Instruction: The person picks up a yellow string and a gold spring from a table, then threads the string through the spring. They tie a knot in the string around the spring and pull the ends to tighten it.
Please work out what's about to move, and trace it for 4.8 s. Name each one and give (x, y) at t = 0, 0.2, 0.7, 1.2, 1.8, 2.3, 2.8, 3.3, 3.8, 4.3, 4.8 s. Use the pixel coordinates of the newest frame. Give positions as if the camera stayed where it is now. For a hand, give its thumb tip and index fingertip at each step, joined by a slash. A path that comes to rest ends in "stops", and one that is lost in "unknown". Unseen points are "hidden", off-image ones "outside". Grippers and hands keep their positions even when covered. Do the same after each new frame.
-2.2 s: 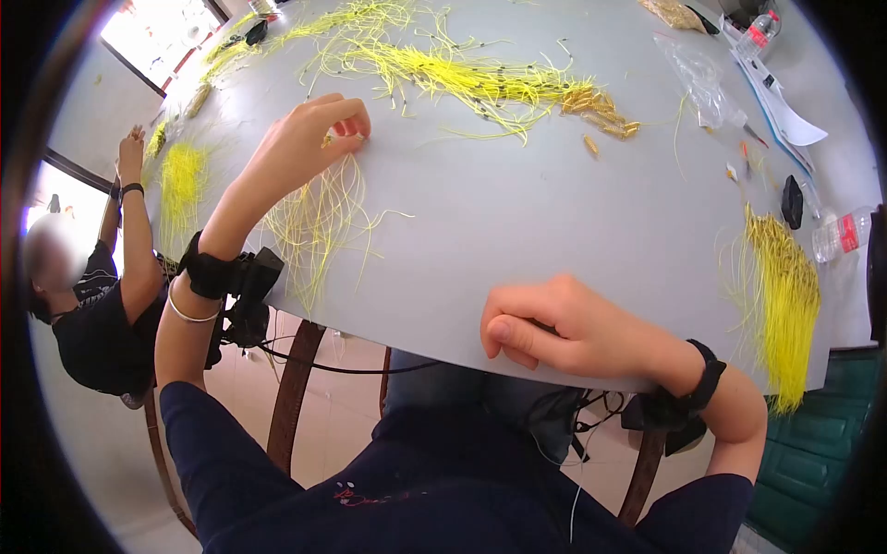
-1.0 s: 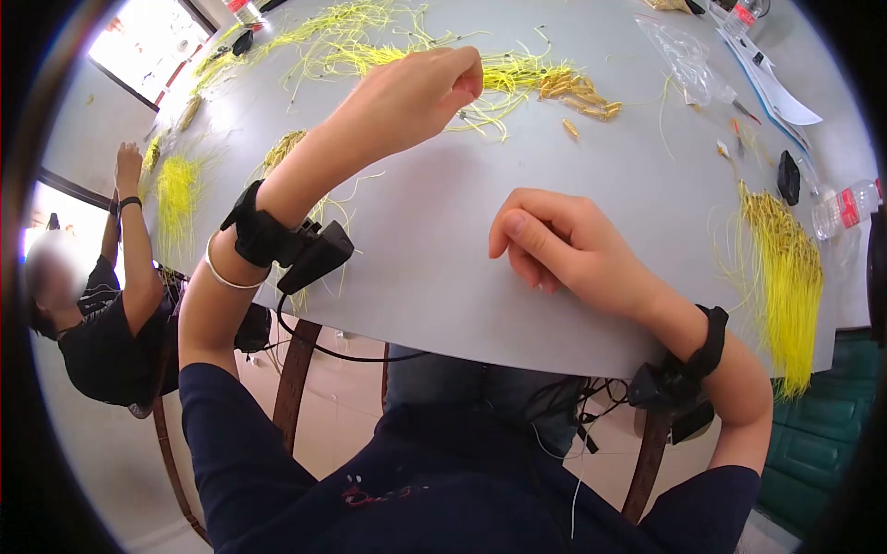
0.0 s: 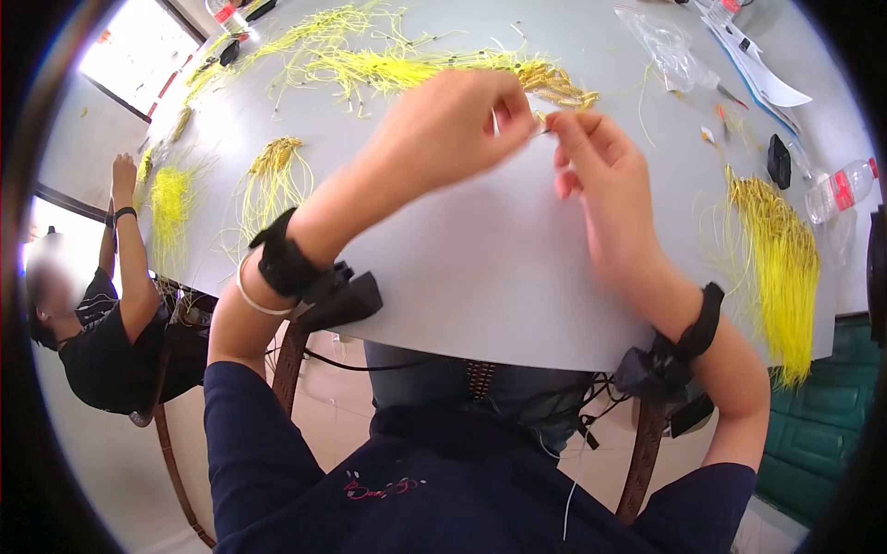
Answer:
yellow string: (543, 127) (606, 96) (612, 167) (610, 165) (627, 204) (624, 208) (625, 207) (616, 191) (600, 184) (582, 176) (584, 181)
left hand: (520, 120)/(506, 109) (522, 106)/(524, 91) (545, 119)/(539, 106) (545, 117)/(554, 118) (546, 99)/(547, 101) (533, 97)/(542, 95) (535, 99)/(540, 93) (535, 89)/(534, 85) (554, 85)/(549, 69) (484, 426)/(479, 418) (479, 362)/(484, 350)
right hand: (555, 122)/(545, 125) (628, 69)/(609, 71) (586, 95)/(570, 105) (579, 99)/(563, 111) (562, 109)/(553, 121) (557, 106)/(553, 121) (555, 104)/(549, 118) (563, 95)/(553, 100) (553, 107)/(542, 115) (529, 120)/(527, 132) (530, 128)/(524, 138)

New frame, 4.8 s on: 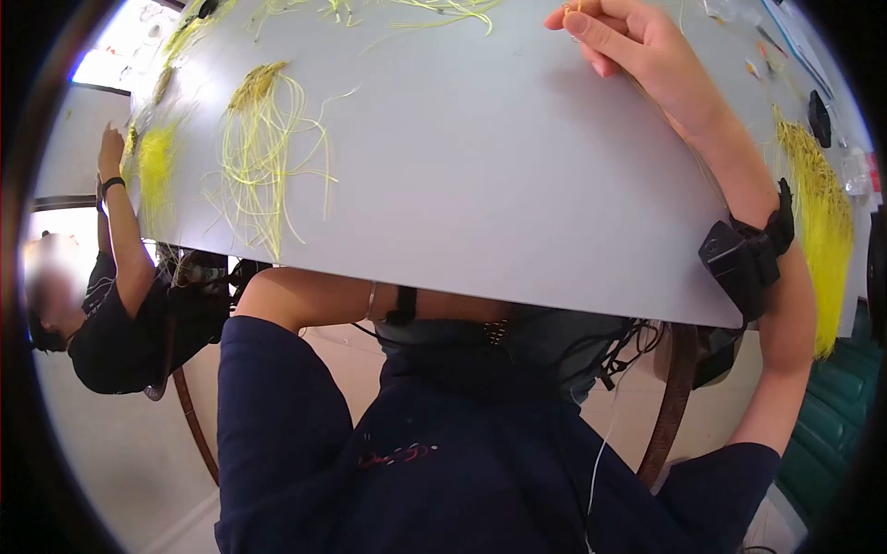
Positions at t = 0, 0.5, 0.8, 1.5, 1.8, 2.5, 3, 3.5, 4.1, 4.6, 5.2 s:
yellow string: (635, 83) (637, 91) (638, 91) (593, 3) (593, 1) (680, 87) (670, 99) (674, 124) (673, 125) (680, 135) (678, 134)
yellow string: hidden hidden hidden (487, 250) (463, 209) (317, 168) hidden hidden hidden hidden hidden
left hand: (499, 297)/(505, 283) (516, 279)/(522, 270) (503, 309)/(509, 301) (470, 264)/(459, 260) (454, 223)/(446, 227) outside (406, 368)/(414, 366) (446, 321)/(455, 309) (496, 282)/(495, 264) (493, 333)/(507, 319) (497, 322)/(508, 309)
right hand: (566, 13)/(556, 29) (563, 21)/(556, 33) (564, 19)/(554, 31) (567, 22)/(550, 33) (563, 21)/(547, 32) outside outside outside outside/(577, 0) outside/(578, 5) outside/(581, 6)

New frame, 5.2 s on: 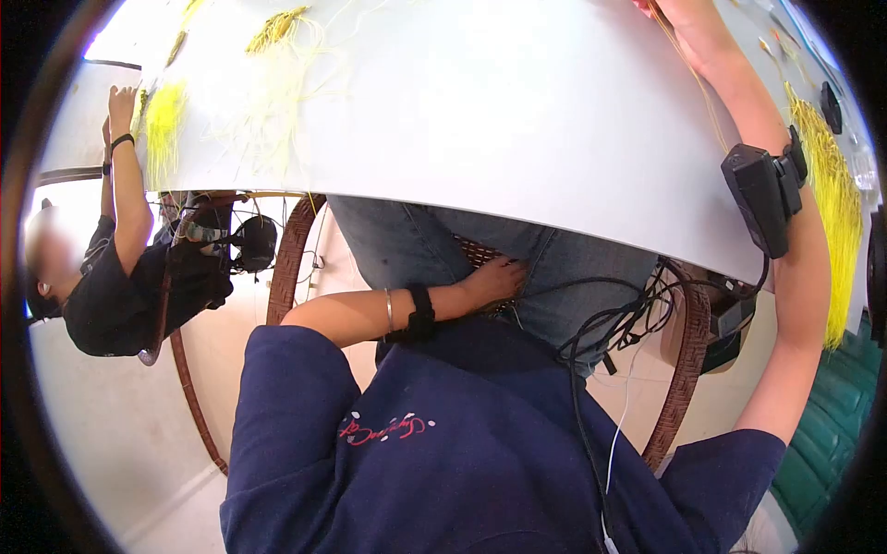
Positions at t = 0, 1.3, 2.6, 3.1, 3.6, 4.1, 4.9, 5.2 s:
yellow string: (697, 83) (684, 62) (683, 50) (687, 52) (679, 44) (678, 37) outside outside
left hand: (505, 289)/(517, 277) (484, 300)/(494, 299) (444, 257)/(452, 266) (440, 289)/(481, 253) (347, 148)/(433, 167) (217, 358)/(258, 348) outside outside

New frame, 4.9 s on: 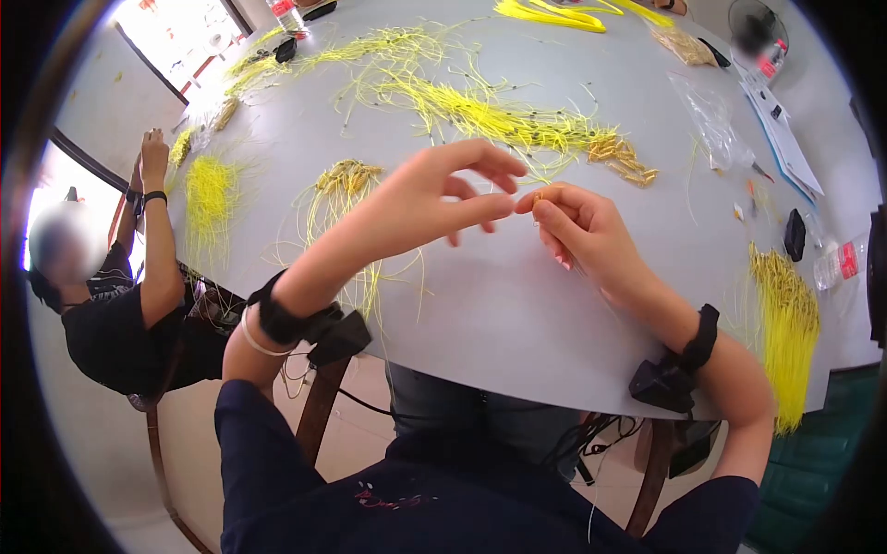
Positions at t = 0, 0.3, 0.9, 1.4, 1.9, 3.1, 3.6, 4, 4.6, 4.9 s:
gold spring: hidden (536, 200) (517, 178) (523, 193) (512, 190) (519, 204) (525, 212) (527, 210) (522, 214) (512, 226)
yellow string: (539, 198) (539, 194) (543, 176) (533, 212) (543, 186) (527, 212) (529, 205) (538, 195) (522, 203) (587, 300)
left hand: (505, 202)/(516, 175) (531, 205)/(527, 195) (517, 180)/(511, 178) (521, 189)/(522, 193) (514, 177)/(517, 186) (516, 194)/(521, 192) (520, 204)/(526, 188) (522, 215)/(518, 203) (520, 222)/(520, 201) (516, 215)/(516, 208)
right hand: (538, 205)/(524, 217) (538, 203)/(527, 215) (542, 198)/(542, 209) (540, 224)/(547, 240) (545, 207)/(544, 217) (532, 239)/(536, 243) (533, 220)/(536, 228) (530, 221)/(534, 226) (531, 216)/(534, 221) (530, 216)/(532, 217)

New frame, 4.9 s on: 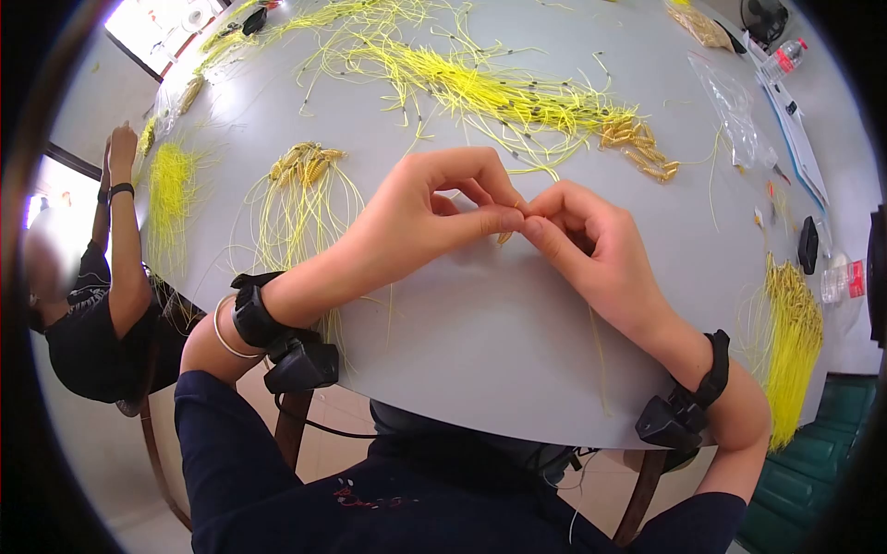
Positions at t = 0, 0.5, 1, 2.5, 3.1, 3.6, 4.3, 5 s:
gold spring: (504, 237) (525, 203) (533, 245) (498, 272) hidden hidden (475, 257) hidden
yellow string: (596, 339) (532, 188) (523, 200) (553, 239) (530, 276) (523, 291) (561, 215) (518, 261)
left hand: (510, 223)/(510, 213) (504, 191)/(515, 181) (517, 203)/(515, 176) (533, 252)/(549, 207) (523, 270)/(523, 260) (520, 259)/(507, 254) (525, 241)/(532, 203) (508, 268)/(500, 273)
right hand: (528, 225)/(530, 223) (546, 205)/(542, 199) (531, 222)/(536, 226) (579, 226)/(588, 207) (587, 204)/(580, 185) (530, 247)/(522, 235) (642, 172)/(623, 191) (597, 177)/(564, 171)

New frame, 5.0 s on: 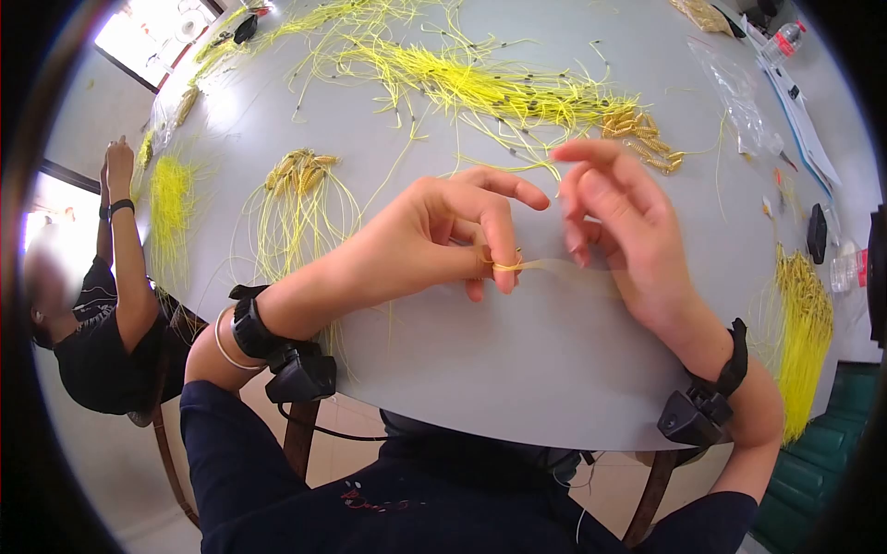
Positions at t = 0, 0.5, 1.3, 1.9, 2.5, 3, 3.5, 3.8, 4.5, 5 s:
gold spring: hidden hidden hidden hidden (528, 231) (527, 246) (446, 469) (400, 490) (478, 444) (481, 452)
yellow string: (518, 266) (524, 259) (561, 271) (563, 215) (543, 229) (537, 225) (534, 383) (510, 442) (563, 403) (567, 408)
yellow string: hidden hidden (541, 168) (541, 168) (541, 168) (541, 168) (541, 168) (540, 168) (506, 189) (520, 206)
left hand: (508, 273)/(499, 279) (514, 275)/(485, 255) (513, 364)/(554, 307) (503, 240)/(483, 272) (515, 236)/(511, 202) (513, 247)/(509, 238) (434, 465)/(454, 466) (395, 486)/(399, 471) (455, 450)/(453, 428) (462, 455)/(454, 436)
right hand: (599, 173)/(564, 168) (557, 269)/(548, 286) (634, 160)/(615, 179) (650, 144)/(645, 158) (549, 239)/(546, 227) (550, 234)/(548, 223) (583, 195)/(570, 180) (575, 199)/(557, 164) (554, 203)/(536, 182) (558, 204)/(531, 174)

